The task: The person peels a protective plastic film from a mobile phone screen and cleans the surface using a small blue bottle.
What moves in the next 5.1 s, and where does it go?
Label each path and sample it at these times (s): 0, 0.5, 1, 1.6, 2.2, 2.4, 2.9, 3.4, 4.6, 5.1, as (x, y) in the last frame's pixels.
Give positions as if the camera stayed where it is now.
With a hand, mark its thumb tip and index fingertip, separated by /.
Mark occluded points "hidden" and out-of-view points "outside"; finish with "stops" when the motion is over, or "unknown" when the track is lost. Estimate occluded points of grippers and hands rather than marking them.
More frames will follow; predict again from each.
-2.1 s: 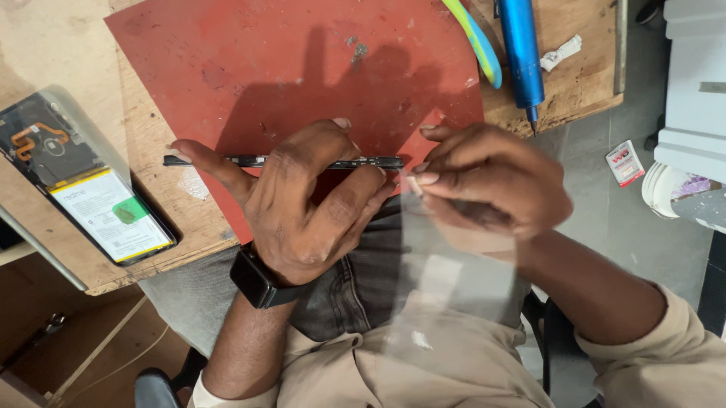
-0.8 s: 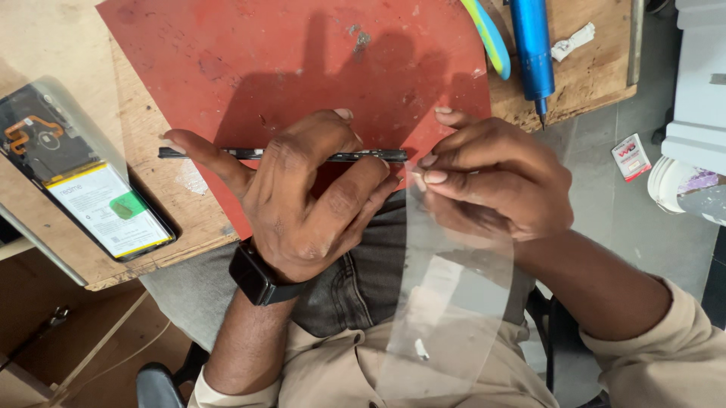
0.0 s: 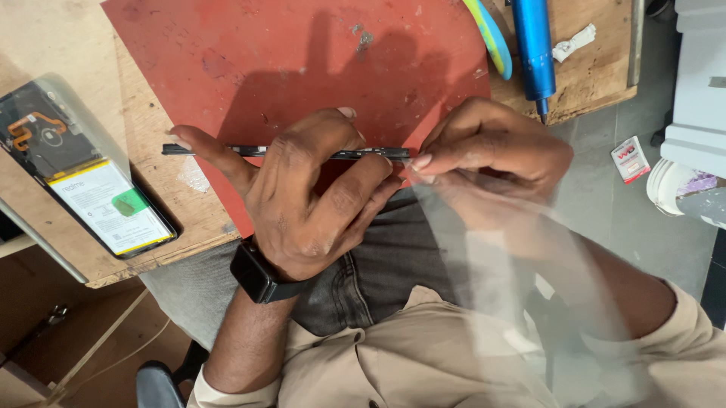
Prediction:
black phone with cracked screen: (286, 152) (287, 152) (285, 154) (282, 152) (285, 144) (284, 142) (284, 146) (285, 150) (274, 153) (278, 191)
clear plastic film: (528, 295) (539, 294) (585, 185) (580, 292) (488, 299) (467, 299) (485, 289) (491, 276) (511, 301) (437, 286)
left hand: (395, 168)/(380, 155) (395, 170)/(379, 158) (396, 175)/(384, 158) (392, 174)/(379, 158) (388, 166)/(382, 150) (384, 164)/(381, 152) (388, 172)/(377, 154) (388, 174)/(374, 158) (393, 197)/(350, 164) (139, 157)/(195, 113)
right hand: (420, 169)/(419, 156) (419, 169)/(421, 158) (438, 158)/(457, 149) (411, 169)/(435, 161) (422, 161)/(438, 154) (421, 157)/(441, 156) (410, 158)/(424, 144) (412, 158)/(420, 141) (377, 163)/(386, 148) (404, 181)/(413, 156)

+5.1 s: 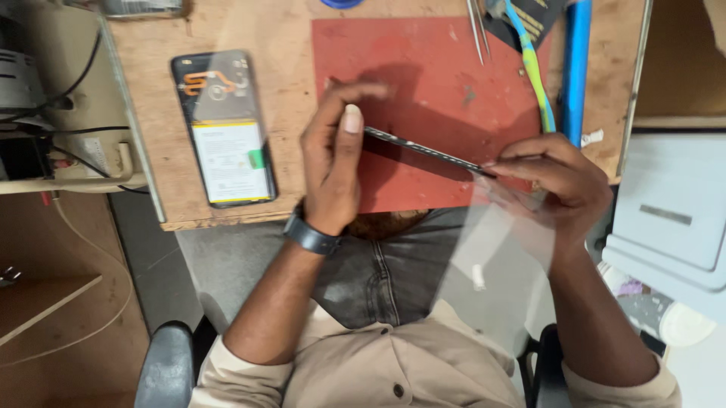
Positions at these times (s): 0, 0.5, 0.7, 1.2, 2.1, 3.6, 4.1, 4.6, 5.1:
black phone with cracked screen: (422, 156) (410, 154) (405, 151) (405, 149) (408, 149) (411, 150) (412, 151) (413, 151) (426, 152)
clear plastic film: (497, 261) (462, 247) (429, 232) (388, 207) (431, 175) (403, 176) (426, 182) (427, 203) (437, 76)
left hand: (354, 111)/(378, 98) (338, 109)/(376, 131) (338, 107)/(377, 130) (342, 105)/(381, 128) stops
right hand: (483, 181)/(497, 162) (476, 167)/(489, 164) (459, 165)/(469, 155) (433, 157)/(440, 141) (429, 171)/(456, 147) (431, 152)/(443, 144) (445, 154)/(457, 145) (436, 145)/(451, 146) (466, 149)/(462, 140)

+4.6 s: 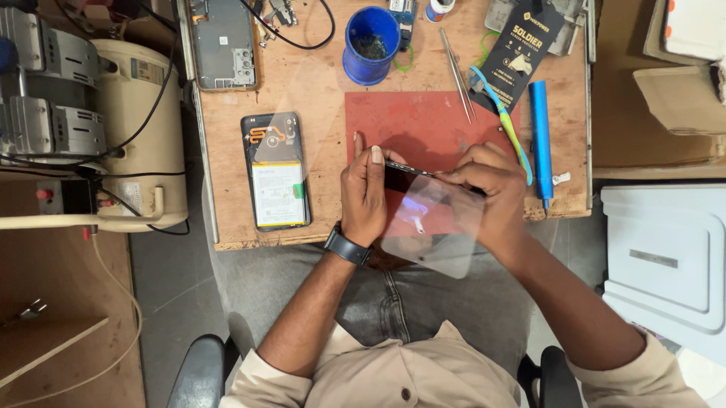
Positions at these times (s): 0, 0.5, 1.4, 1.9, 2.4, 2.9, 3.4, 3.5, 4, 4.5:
clear plastic film: (433, 224) (438, 130) (408, 201) (438, 179) (491, 174) (447, 198) (434, 212) (434, 192) (425, 96) (421, 98)
left hand: (375, 148)/(395, 166) (371, 147)/(393, 166) (369, 154)/(389, 174) (373, 154)/(394, 172) (375, 153)/(395, 172) (379, 153)/(399, 171) (378, 154)/(395, 171) (379, 152)/(395, 167) (406, 169)/(402, 143) (393, 170)/(388, 146)
right hand: (439, 179)/(450, 180) (462, 181)/(459, 176) (461, 200)/(461, 192) (444, 194)/(457, 188) (450, 196)/(456, 183) (435, 189)/(440, 179) (435, 185)/(443, 176) (439, 181)/(449, 174) outside outside

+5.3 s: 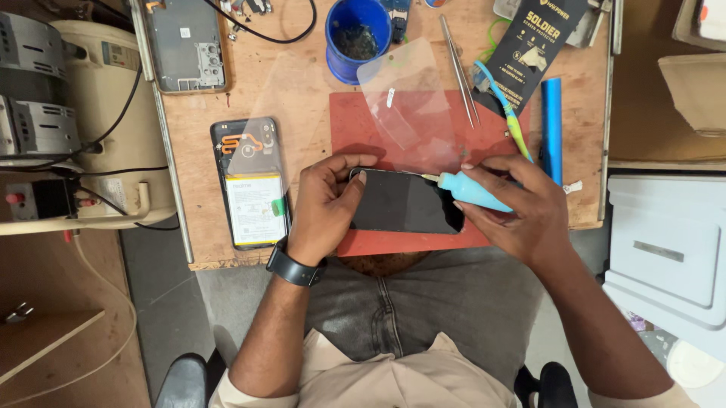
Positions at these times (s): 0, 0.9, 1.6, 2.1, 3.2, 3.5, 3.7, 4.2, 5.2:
black phone with cracked screen: (405, 202) (406, 203) (411, 211) (402, 204) (388, 202) (390, 204) (394, 204) stops
clear plastic film: (408, 104) (408, 103) (412, 106) (420, 116) (411, 122) (421, 127) (409, 136) (432, 148) (452, 161)
small light blue squeeze bottle: (473, 192) (484, 187) (495, 125) (506, 147) (465, 119) stops
left hand: (363, 177)/(377, 159) (364, 179)/(376, 163) (360, 169)/(371, 155) (357, 163)/(369, 157) (344, 160)/(355, 159) (353, 161)/(367, 166) (354, 159)/(370, 168) stops
right hand: (461, 204)/(466, 168) (470, 201)/(478, 161) (491, 140)/(521, 98) (498, 175)/(556, 117) (472, 129)/(528, 71) (463, 198)/(477, 175) (427, 195)/(434, 175) (410, 194)/(415, 183) (416, 199)/(424, 190)

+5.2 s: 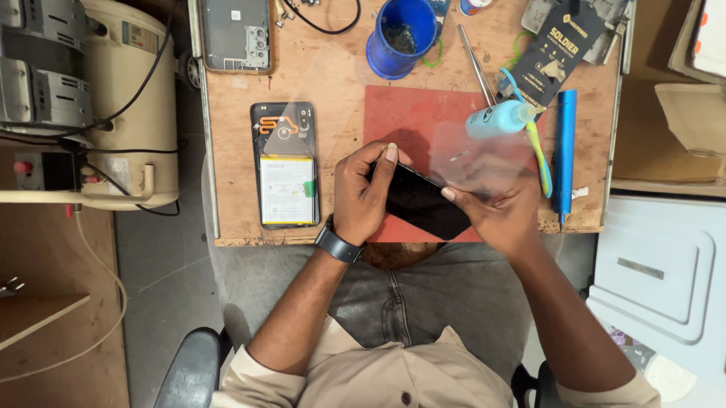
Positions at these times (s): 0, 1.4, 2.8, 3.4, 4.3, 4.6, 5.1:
black phone with cracked screen: (422, 199) (418, 199) (492, 188) (422, 186) (411, 172) stops
clear plastic film: (482, 156) (471, 168) (360, 205) (395, 230) (423, 239) stops
small light blue squeeze bottle: (499, 120) (499, 120) (499, 120) (499, 120) (519, 214) (501, 236) (495, 234)
left hand: (393, 148)/(403, 162) (391, 147)/(402, 162) (396, 174)/(402, 170) (397, 213)/(395, 129) (400, 203)/(377, 134) (395, 203)/(380, 136) (393, 204)/(383, 139)
right hand: (443, 191)/(452, 182) (433, 183)/(442, 173) (507, 191)/(511, 144) (447, 175)/(458, 163) (497, 224)/(514, 185) (479, 241)/(495, 210) (475, 238)/(491, 210)

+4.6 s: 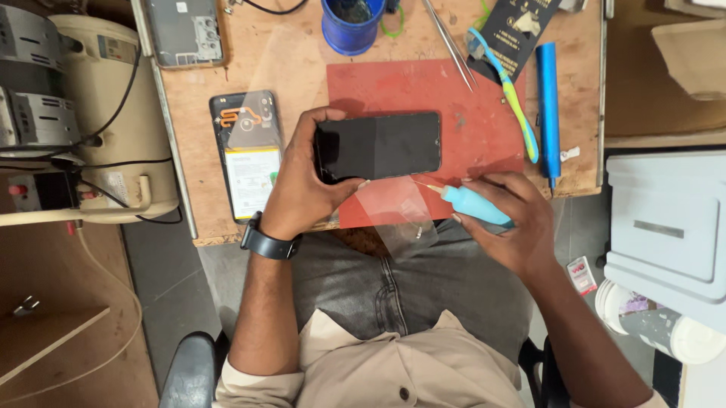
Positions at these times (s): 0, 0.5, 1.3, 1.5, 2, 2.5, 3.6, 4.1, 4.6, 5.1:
black phone with cracked screen: (378, 146) (377, 147) (387, 145) (391, 150) (371, 159) (378, 170) (384, 178) stops
clear plastic film: (397, 213) (398, 214) (417, 211) (439, 231) (406, 256) (414, 243) (408, 216) stops
small light blue squeeze bottle: (476, 206) (470, 205) (524, 140) (512, 113) (445, 79) stops
left hand: (365, 183)/(340, 115) (363, 184)/(341, 117) (387, 190)/(350, 101) (390, 195)/(351, 101) (360, 198)/(322, 97) (393, 215)/(356, 122) (404, 225)/(370, 130) (399, 224)/(364, 131) (403, 224)/(372, 132) (406, 226)/(376, 137)
right hand: (458, 214)/(470, 181) (455, 212)/(465, 181) (515, 158)/(536, 118) (502, 126)/(528, 82) (438, 102)/(461, 51) (396, 264)/(414, 213) (413, 206)/(415, 201) (416, 201)/(418, 201) (414, 207)/(418, 205) (413, 205)/(421, 207)

